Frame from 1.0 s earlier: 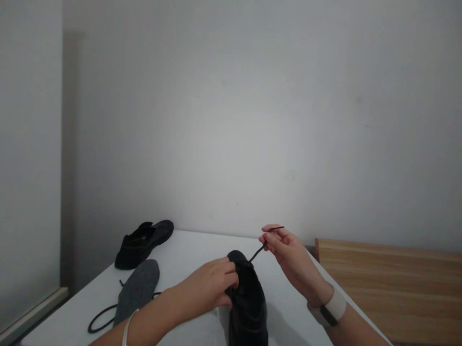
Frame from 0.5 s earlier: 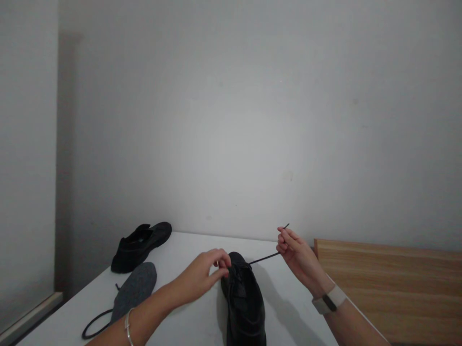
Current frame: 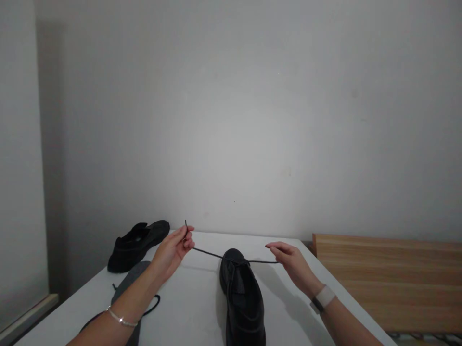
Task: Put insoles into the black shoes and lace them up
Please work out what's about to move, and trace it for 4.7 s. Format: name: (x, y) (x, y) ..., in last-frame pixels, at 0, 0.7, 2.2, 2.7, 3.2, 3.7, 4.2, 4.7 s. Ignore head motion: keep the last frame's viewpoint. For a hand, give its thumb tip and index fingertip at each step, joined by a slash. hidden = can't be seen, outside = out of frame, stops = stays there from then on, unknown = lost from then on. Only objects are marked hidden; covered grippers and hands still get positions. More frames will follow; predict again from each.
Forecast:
black shoelace: (238, 260) (239, 264) (243, 259) (239, 263) (239, 265) (238, 267) (239, 263) (241, 248)
left hand: (192, 230)/(195, 232) (225, 271)/(228, 274) (232, 261)/(240, 262) (227, 238)/(226, 243) (229, 260)/(226, 273) (235, 264)/(225, 272) (240, 261)/(234, 274) (240, 257)/(243, 256)
right hand: (270, 248)/(267, 248) (252, 267)/(252, 270) (246, 260)/(241, 263) (255, 227)/(255, 232) (248, 267)/(251, 274) (251, 280)/(257, 286) (244, 268)/(249, 281) (248, 264)/(240, 256)

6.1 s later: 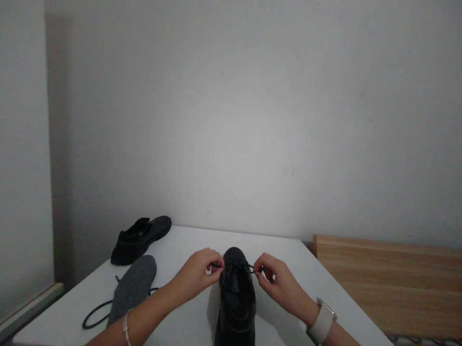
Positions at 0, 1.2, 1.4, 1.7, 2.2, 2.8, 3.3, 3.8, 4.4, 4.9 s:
black shoelace: (238, 266) (239, 258) (242, 252) (242, 251) (244, 255) (243, 257) (243, 257) (239, 268) (242, 256) (243, 262)
left hand: (220, 271)/(225, 273) (233, 264)/(235, 270) (239, 243)/(238, 250) (245, 243)/(241, 247) (249, 253)/(248, 258) (245, 257)/(242, 260) (244, 266)/(244, 268) (226, 279)/(227, 286) (241, 259)/(241, 258) (237, 271)/(239, 272)
right hand: (260, 274)/(255, 276) (243, 262)/(238, 269) (246, 240)/(246, 246) (241, 243)/(243, 247) (242, 244)/(241, 247) (250, 263)/(247, 267) (241, 258)/(237, 264) (253, 255)/(253, 261) (240, 255)/(240, 261) (245, 250)/(246, 250)

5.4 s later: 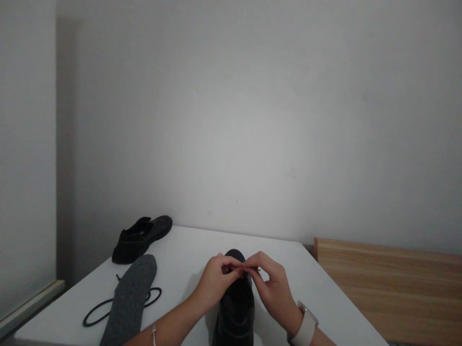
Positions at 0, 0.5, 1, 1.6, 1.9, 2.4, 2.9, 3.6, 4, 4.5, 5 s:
black shoe: (235, 303) (235, 303) (235, 303) (235, 303) (235, 303) (233, 292) (275, 268) (306, 259) (301, 252) (308, 258) (308, 258)
black shoe: (140, 239) (140, 239) (140, 239) (140, 239) (140, 239) (140, 239) (141, 238) (168, 227) (192, 216) (240, 285) (239, 303)
black shoelace: (243, 269) (243, 267) (242, 266) (238, 273) (235, 271) (233, 273) (271, 249) (304, 245) (301, 242) (305, 244) (305, 244)
left hand: (244, 268)/(246, 273) (244, 273)/(244, 275) (231, 273)/(240, 276) (231, 274)/(230, 280) (231, 271)/(227, 278) (208, 276)/(208, 283) (125, 247)/(139, 236) unknown
right hand: (248, 265)/(243, 270) (244, 253)/(239, 256) (239, 264)/(237, 270) (244, 271)/(241, 271) (243, 267)/(241, 268) outside/(233, 324) (290, 273)/(295, 282) (316, 264)/(314, 260) (306, 267)/(306, 254) (252, 279)/(252, 261) (240, 260)/(241, 257)

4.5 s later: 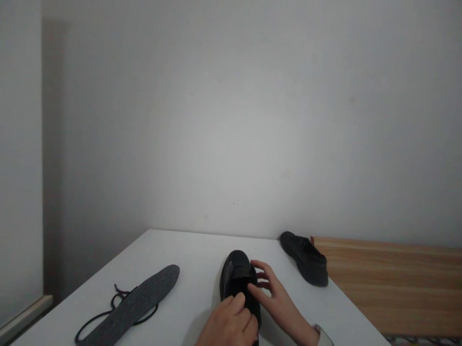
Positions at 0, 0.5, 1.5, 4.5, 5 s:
black shoe: (240, 288) (239, 306) (245, 314) (246, 322) (246, 319)
gray insole: (134, 307) (125, 319) (232, 263) hidden hidden
left hand: (254, 327)/(251, 328) (186, 303)/(189, 286) (227, 274)/(220, 262) (230, 274)/(231, 256) (231, 273)/(231, 255)
right hand: (252, 282)/(251, 263) (239, 262)/(239, 259) (204, 334)/(224, 273) (234, 301)/(233, 300) (237, 289)/(236, 286)

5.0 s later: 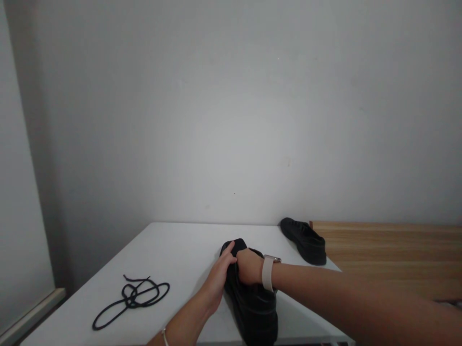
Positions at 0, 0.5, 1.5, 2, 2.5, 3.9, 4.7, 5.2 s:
black shoe: (251, 298) (247, 292) (242, 293) (240, 286) (244, 293) stops
black shoelace: (134, 299) (134, 299) (134, 299) (134, 299) (134, 299) (142, 295) (210, 280) (228, 233)
left hand: (235, 258)/(235, 242) (228, 257)/(240, 241) (229, 254)/(241, 240) (229, 254)/(241, 240) (238, 255)/(242, 237) (145, 273)/(151, 276) (186, 226)/(193, 228) (123, 217)/(117, 215)

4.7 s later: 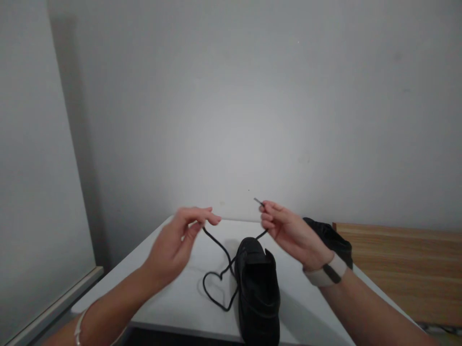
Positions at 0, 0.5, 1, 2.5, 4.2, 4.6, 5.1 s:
black shoelace: (224, 276) (243, 230) (236, 257) (263, 248) (256, 253) (254, 243) (250, 244)
left hand: (200, 221)/(207, 224) (146, 209)/(141, 207) (185, 216)/(182, 215) (237, 254)/(241, 257) (249, 253)/(251, 251) (253, 237)/(254, 238) (250, 236)/(249, 238)
right hand: (264, 206)/(266, 207) (343, 218)/(343, 218) (308, 230)/(308, 229) (267, 251)/(268, 257) (263, 245)/(260, 251) (255, 236)/(255, 236) (251, 236)/(252, 236)

